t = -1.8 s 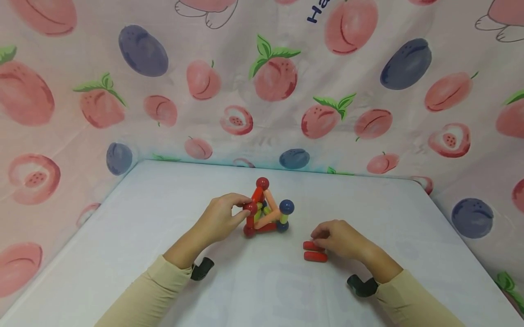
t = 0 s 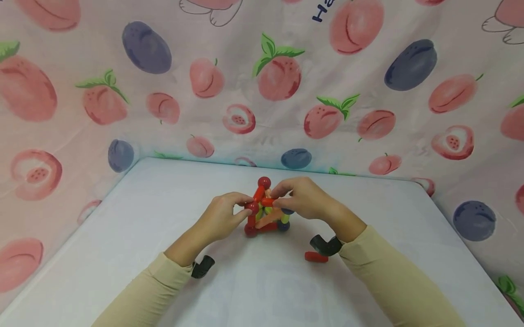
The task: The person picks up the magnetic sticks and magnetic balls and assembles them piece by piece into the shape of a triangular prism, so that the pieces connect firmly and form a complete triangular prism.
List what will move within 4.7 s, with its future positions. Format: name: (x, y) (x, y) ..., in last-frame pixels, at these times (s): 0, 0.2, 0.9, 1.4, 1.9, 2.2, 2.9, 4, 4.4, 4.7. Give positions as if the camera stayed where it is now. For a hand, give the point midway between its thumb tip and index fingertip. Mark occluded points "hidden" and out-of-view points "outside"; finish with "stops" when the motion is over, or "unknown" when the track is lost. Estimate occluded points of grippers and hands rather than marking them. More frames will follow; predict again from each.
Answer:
red magnetic stick: (269, 202) (269, 205) (267, 208) (270, 207) (263, 207) (261, 206) (260, 197) (263, 193) stops
left hand: (255, 206) (255, 206) (254, 207) (255, 207) (251, 197) (267, 209) (265, 212) (260, 207) stops
right hand: (273, 201) (272, 204) (273, 206) (286, 204) (283, 217) (287, 196) (288, 193) (310, 235) (311, 250) (309, 252)

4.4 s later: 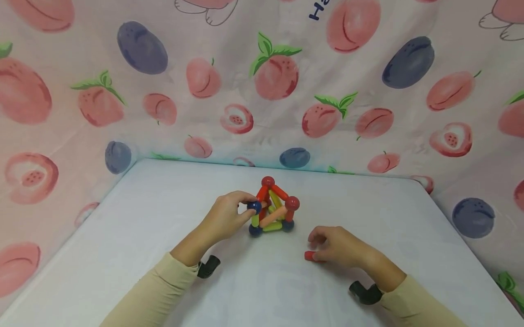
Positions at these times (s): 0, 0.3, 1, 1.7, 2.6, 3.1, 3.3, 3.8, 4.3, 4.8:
red magnetic stick: (312, 256) (310, 254) (307, 251) (285, 210) (276, 204) stops
right hand: (310, 250) (309, 251) (305, 253) (285, 212) (277, 203) (291, 202) (291, 202) stops

